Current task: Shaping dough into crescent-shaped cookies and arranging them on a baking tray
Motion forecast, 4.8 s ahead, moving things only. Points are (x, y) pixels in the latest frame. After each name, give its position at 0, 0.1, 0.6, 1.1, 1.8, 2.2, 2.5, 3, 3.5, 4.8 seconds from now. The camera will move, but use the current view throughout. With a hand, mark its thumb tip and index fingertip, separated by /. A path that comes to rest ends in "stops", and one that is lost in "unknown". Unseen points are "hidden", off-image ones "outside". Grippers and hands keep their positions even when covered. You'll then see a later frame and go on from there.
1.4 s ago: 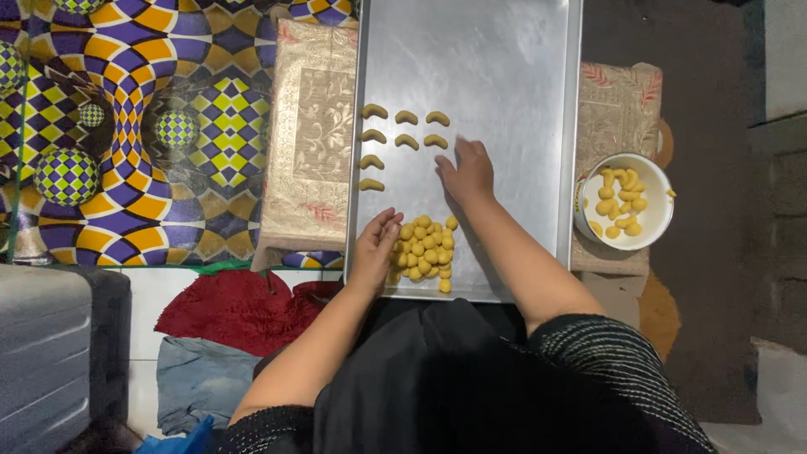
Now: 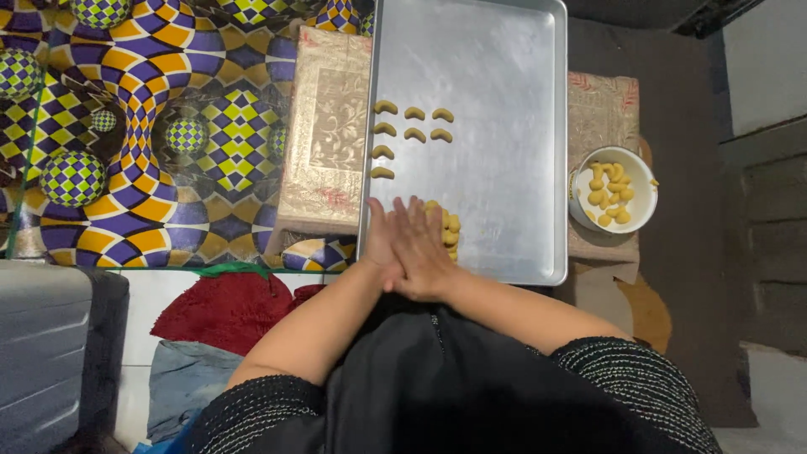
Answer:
left hand: (366, 198)/(416, 186) (364, 200)/(424, 192) (378, 191)/(442, 192) (388, 224)/(428, 209) (375, 202)/(437, 204) (384, 204)/(444, 206) (367, 200)/(423, 193) (367, 196)/(428, 187) (373, 206)/(426, 213) (370, 200)/(431, 196)
right hand: (386, 264)/(404, 199) (392, 255)/(412, 195) (403, 219)/(429, 172) (396, 229)/(414, 183) (405, 231)/(426, 173) (411, 226)/(434, 166) (388, 276)/(397, 207) (403, 230)/(412, 187) (406, 218)/(426, 171) (387, 269)/(404, 197)

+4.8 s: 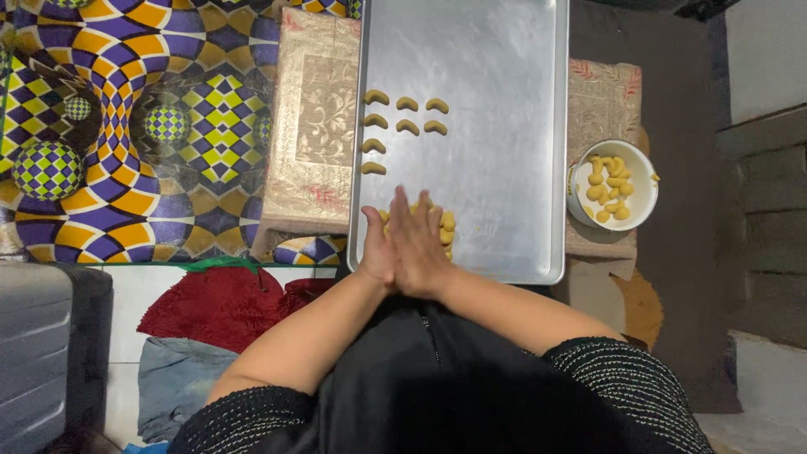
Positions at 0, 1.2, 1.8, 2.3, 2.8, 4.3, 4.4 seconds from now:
yellow dough piece: hidden (402, 222) (405, 233) (443, 174) (474, 126) (464, 107) (464, 107)
left hand: (361, 199)/(426, 194) (338, 197)/(397, 182) (392, 193)/(399, 187) (402, 202)/(389, 189) (406, 202)/(398, 192) stops
right hand: (379, 273)/(397, 195) (391, 246)/(397, 205) (402, 239)/(401, 226) (410, 234)/(407, 224) (471, 133)/(478, 122) (464, 127)/(481, 104) (461, 136)/(480, 116)

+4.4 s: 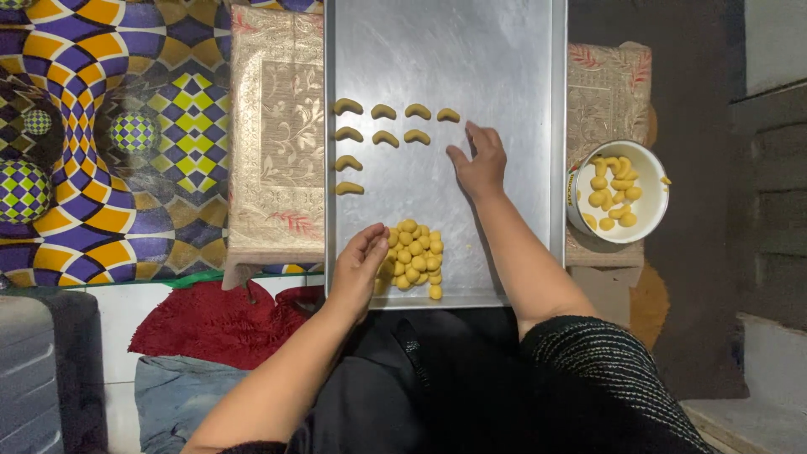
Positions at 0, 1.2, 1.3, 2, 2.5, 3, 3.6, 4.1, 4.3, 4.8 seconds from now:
left hand: (384, 241)/(381, 226) (345, 238)/(411, 238) (329, 239)/(377, 224) (347, 249)/(424, 242) (334, 327)/(361, 252) (319, 253)/(393, 229) (343, 254)/(415, 235) (335, 253)/(404, 232) (331, 263)/(385, 235) (326, 271)/(385, 231)
right hand: (447, 149)/(467, 126) (361, 289)/(368, 218) (348, 334)/(340, 243) (355, 290)/(386, 224) (356, 325)/(367, 251) (359, 335)/(367, 256) (376, 263)/(405, 206) (365, 307)/(379, 239) (364, 279)/(388, 221) (372, 297)/(410, 210)

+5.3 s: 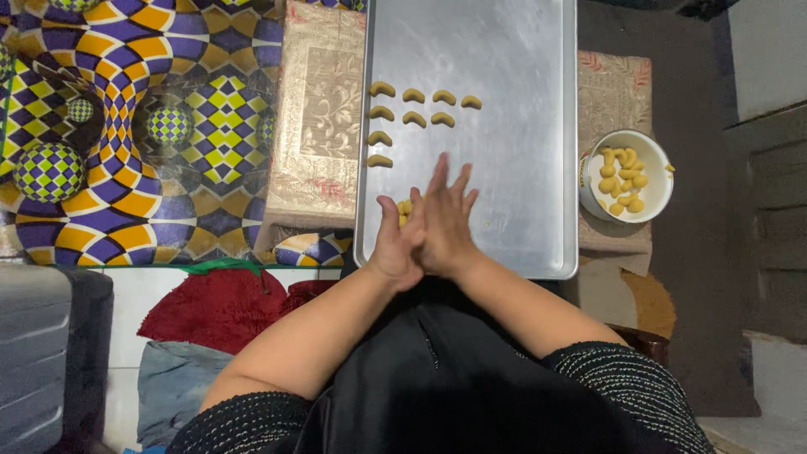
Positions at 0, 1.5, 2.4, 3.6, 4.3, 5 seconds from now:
left hand: (375, 197)/(426, 185) (424, 207)/(415, 189) (428, 208)/(416, 193) (422, 201)/(413, 188) (421, 197)/(413, 189) (382, 191)/(437, 198)
right hand: (406, 227)/(441, 164) (425, 236)/(431, 245) (497, 122)/(507, 111) (493, 135)/(513, 113) (425, 213)/(417, 196) (393, 245)/(402, 180)

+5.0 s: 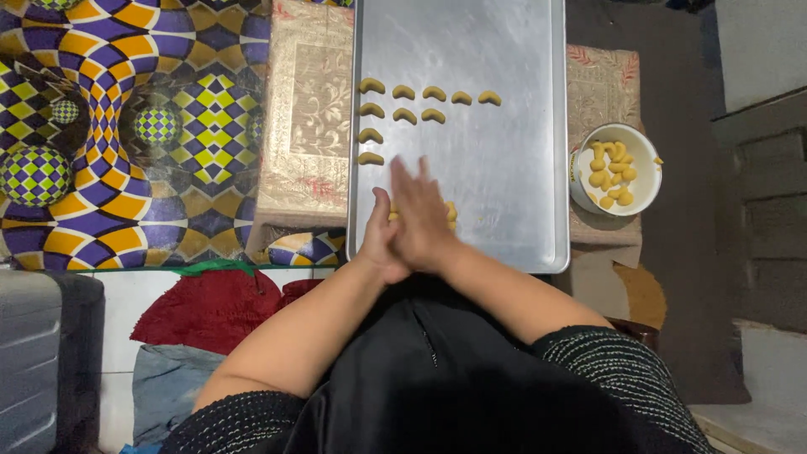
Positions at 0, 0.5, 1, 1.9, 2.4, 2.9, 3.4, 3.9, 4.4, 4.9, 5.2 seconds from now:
left hand: (372, 188)/(427, 193) (375, 190)/(413, 176) (353, 189)/(414, 180) (358, 191)/(414, 176) (364, 194)/(419, 184) (368, 195)/(425, 189) (367, 193)/(427, 189) (371, 188)/(418, 185) (372, 191)/(403, 178) (357, 192)/(413, 179) (374, 184)/(419, 167)
right hand: (384, 241)/(392, 175) (380, 243)/(401, 181) (381, 259)/(402, 189) (390, 252)/(417, 175) (406, 210)/(428, 161) (400, 218)/(433, 155) (400, 217)/(431, 155) (380, 249)/(421, 170) (386, 263)/(410, 184) (373, 280)/(396, 196) (375, 252)/(407, 180)

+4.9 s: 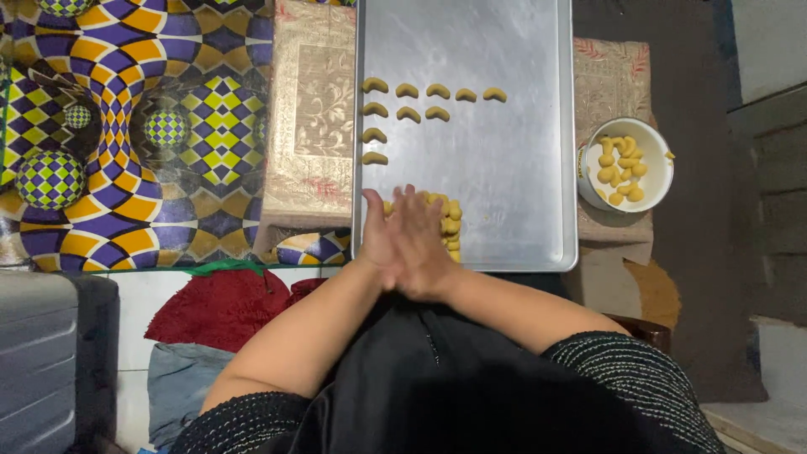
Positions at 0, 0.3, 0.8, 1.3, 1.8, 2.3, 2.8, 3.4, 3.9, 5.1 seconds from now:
left hand: (361, 193)/(417, 179) (377, 185)/(422, 167) (375, 194)/(424, 189) (366, 189)/(416, 180) (364, 194)/(421, 182) (371, 198)/(427, 188) (380, 196)/(440, 187) (371, 195)/(422, 184) (370, 193)/(420, 180) (369, 192)/(430, 184)
right hand: (377, 281)/(400, 196) (379, 253)/(410, 180) (374, 291)/(400, 201) (383, 276)/(400, 200) (392, 253)/(425, 181) (424, 225)/(445, 159) (412, 213)/(439, 161) (398, 236)/(423, 174) (398, 249)/(425, 178) (387, 258)/(416, 181)

